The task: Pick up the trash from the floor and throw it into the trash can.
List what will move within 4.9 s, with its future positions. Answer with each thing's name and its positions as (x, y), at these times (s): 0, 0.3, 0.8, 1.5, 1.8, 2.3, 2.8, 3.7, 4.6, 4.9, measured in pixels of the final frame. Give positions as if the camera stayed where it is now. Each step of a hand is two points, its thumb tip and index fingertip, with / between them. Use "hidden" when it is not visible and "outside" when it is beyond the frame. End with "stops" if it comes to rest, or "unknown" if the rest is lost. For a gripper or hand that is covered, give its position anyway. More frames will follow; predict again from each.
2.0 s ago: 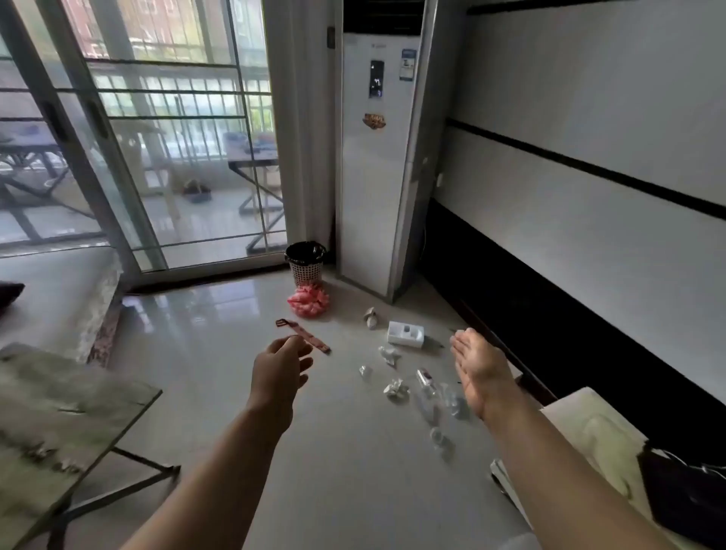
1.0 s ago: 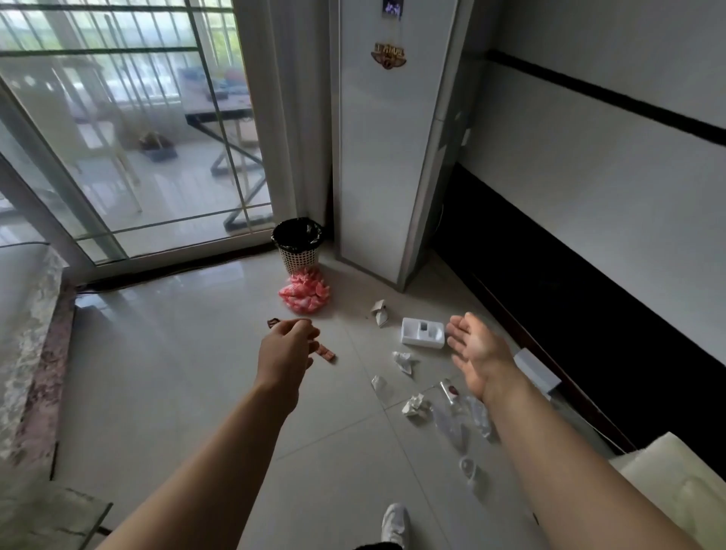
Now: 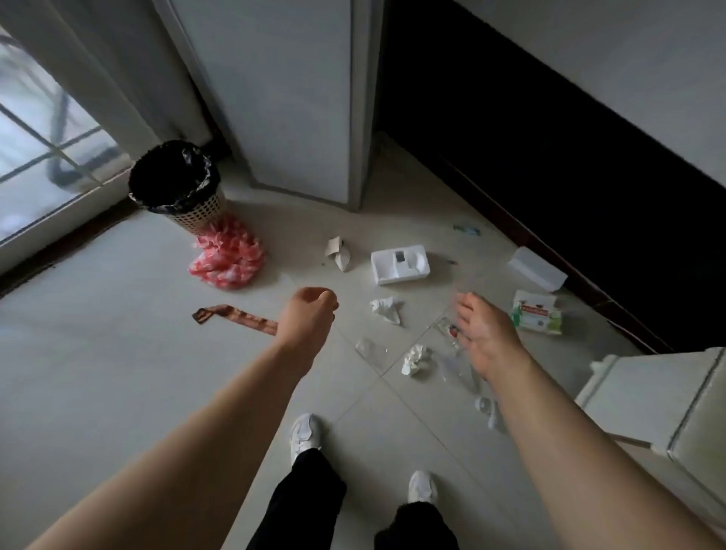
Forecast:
crumpled paper ball: (416, 361) (416, 361) (416, 361) (403, 355) (406, 336) (403, 324) (379, 285) (242, 210) hidden hidden
small clear plastic wrapper: (370, 350) (370, 350) (370, 350) (380, 354) (383, 336) (381, 333) (360, 293) (216, 217) hidden hidden
white tissue: (387, 308) (387, 308) (387, 308) (387, 308) (387, 308) (389, 310) (357, 270) (202, 197) (178, 199) (170, 200)
left hand: (329, 299)/(337, 304) (354, 306)/(363, 304) (366, 339)/(361, 331) (367, 347)/(371, 344) (379, 326)/(380, 327) (378, 316)/(380, 317) (351, 280)/(353, 282) (203, 212)/(205, 210) (163, 190)/(166, 183) (193, 204)/(197, 199)
right hand: (454, 297)/(452, 310) (439, 311)/(429, 318) (413, 346)/(418, 339) (405, 360)/(402, 345) (406, 342)/(403, 330) (403, 327)/(401, 315) (376, 288)/(377, 276) (240, 211)/(238, 197) (189, 178)/(189, 166) (217, 196)/(217, 186)

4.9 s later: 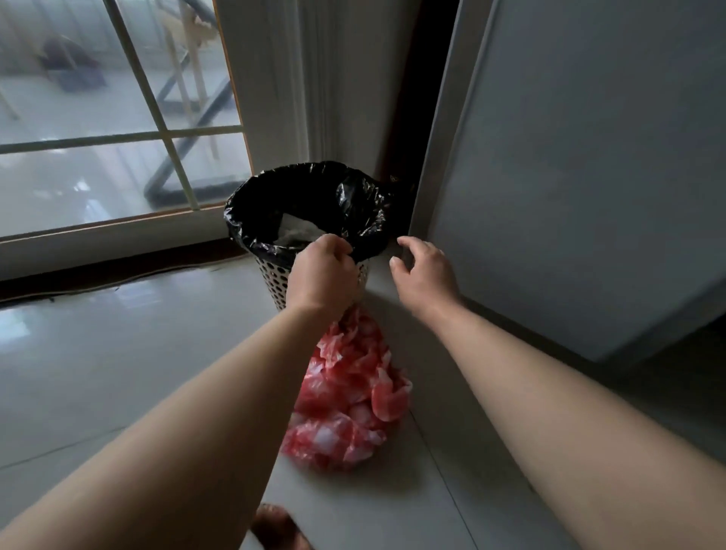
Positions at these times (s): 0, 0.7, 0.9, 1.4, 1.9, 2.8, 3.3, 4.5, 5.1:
folded paper with red stripe: (571, 464) (571, 464) (571, 464) (595, 485) (615, 535) (442, 276) (292, 143) (316, 260) hidden
white foam packaging block: outside outside outside outside outside (601, 289) (422, 96) (326, 229) (361, 230)
left hand: (340, 253)/(351, 249) (530, 465)/(518, 460) (603, 500)/(572, 455) (629, 494)/(602, 492) (623, 542)/(603, 504) (432, 271)/(429, 268) (250, 149)/(253, 137) (299, 243)/(289, 251) (412, 246)/(416, 238)
right hand: (394, 257)/(397, 240) (607, 476)/(598, 443) (672, 526)/(661, 495) outside/(707, 531) outside (613, 330)/(582, 317) (449, 133)/(440, 130) (359, 221)/(351, 213) (457, 261)/(450, 248)

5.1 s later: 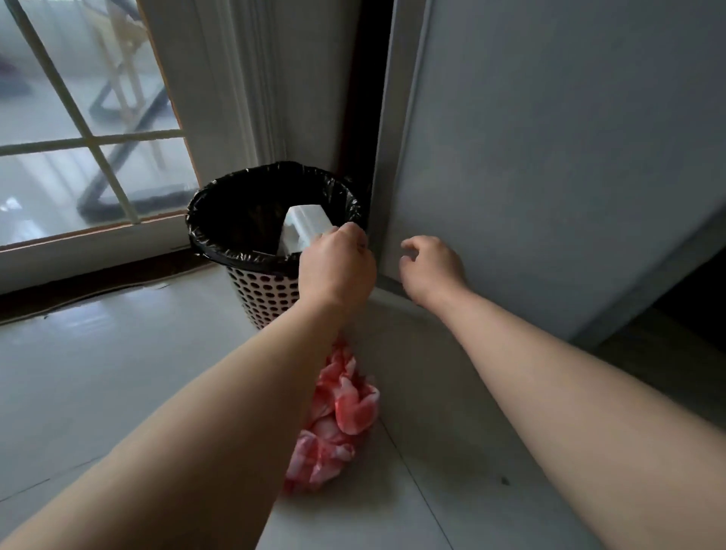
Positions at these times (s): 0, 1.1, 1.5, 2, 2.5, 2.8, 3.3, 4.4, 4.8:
clear plastic cup with orange label: hidden outside outside outside outside outside outside (325, 225) (211, 157)
bubble wrap sheet: hidden outside outside outside outside outside outside (437, 253) (314, 113)
crumpled translucent plastic bag: hidden hidden hidden hidden hidden hidden outside (481, 361) (311, 170)
left hand: (359, 243)/(364, 235) outside outside outside outside outside outside (348, 267)/(281, 221) (201, 181)/(171, 144)
right hand: (407, 256)/(401, 243) outside outside outside outside outside outside (493, 309)/(490, 283) (329, 184)/(326, 156)

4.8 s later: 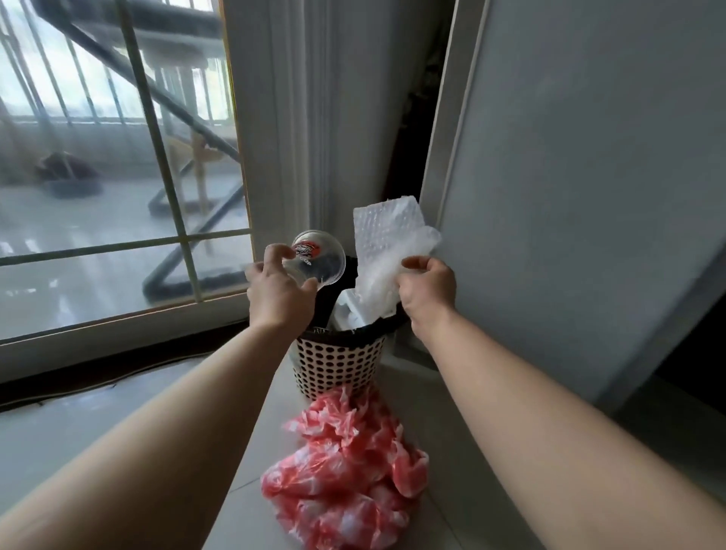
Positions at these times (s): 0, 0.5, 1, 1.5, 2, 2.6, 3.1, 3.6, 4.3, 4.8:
clear plastic cup with orange label: (313, 260) (313, 295) (313, 305) (313, 314) (313, 314) (313, 314) hidden hidden hidden hidden
bubble wrap sheet: (386, 230) (351, 281) (344, 301) (349, 286) (349, 286) (349, 286) (349, 286) hidden hidden hidden
crumpled translucent plastic bag: (395, 272) (381, 280) (362, 277) (365, 302) (365, 302) (365, 302) hidden hidden hidden hidden
left hand: (316, 279)/(297, 255) (311, 301)/(315, 280) (324, 313)/(329, 280) (344, 345)/(350, 322) outside/(376, 539) outside outside outside outside outside
right hand: (402, 281)/(401, 262) (367, 311)/(367, 300) (349, 305)/(346, 287) (380, 342)/(382, 324) outside/(417, 537) outside outside outside unknown

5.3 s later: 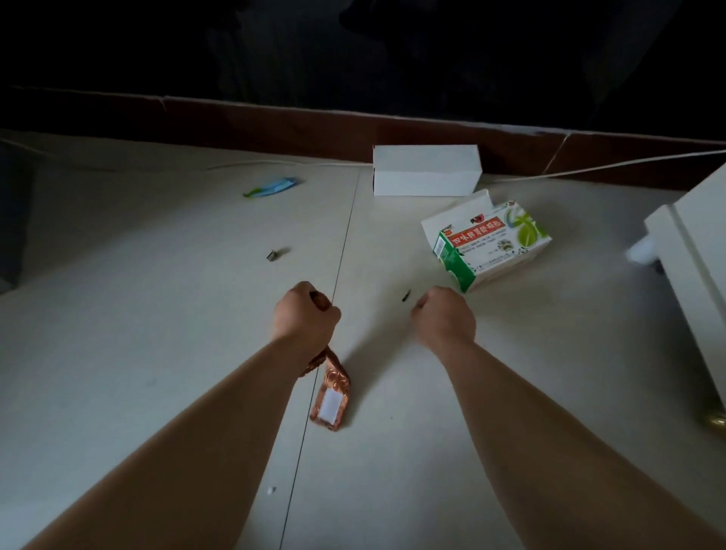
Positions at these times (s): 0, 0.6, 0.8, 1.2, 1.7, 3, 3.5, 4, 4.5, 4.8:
brown patterned fabric strap: (329, 380) (295, 330) (284, 317) (292, 347) (244, 410) (188, 533) outside outside outside outside
left hand: (329, 309)/(321, 305) (275, 274)/(271, 256) (269, 256)/(266, 236) (287, 282)/(286, 283) (229, 334)/(238, 335) (220, 478)/(204, 483) outside outside outside outside
right hand: (422, 304)/(420, 305) (396, 286)/(394, 287) (377, 281)/(371, 283) (372, 292)/(370, 294) (332, 372)/(331, 376) (288, 470)/(285, 474) outside outside outside outside

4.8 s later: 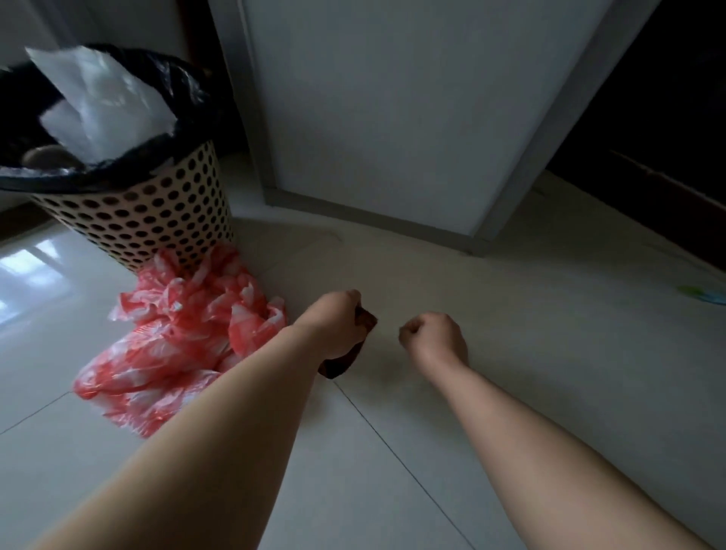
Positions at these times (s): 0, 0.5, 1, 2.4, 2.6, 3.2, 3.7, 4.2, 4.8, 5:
brown patterned fabric strap: (349, 345) (48, 92) (32, 91) hidden hidden hidden hidden hidden hidden hidden
left hand: (368, 318)/(355, 313) (26, 16)/(11, 15) (36, 81)/outside (725, 183)/(718, 208) outside outside outside outside outside outside
right hand: (404, 329)/(401, 335) (121, 19)/(120, 32) (86, 3)/(122, 56) outside outside outside outside outside outside outside

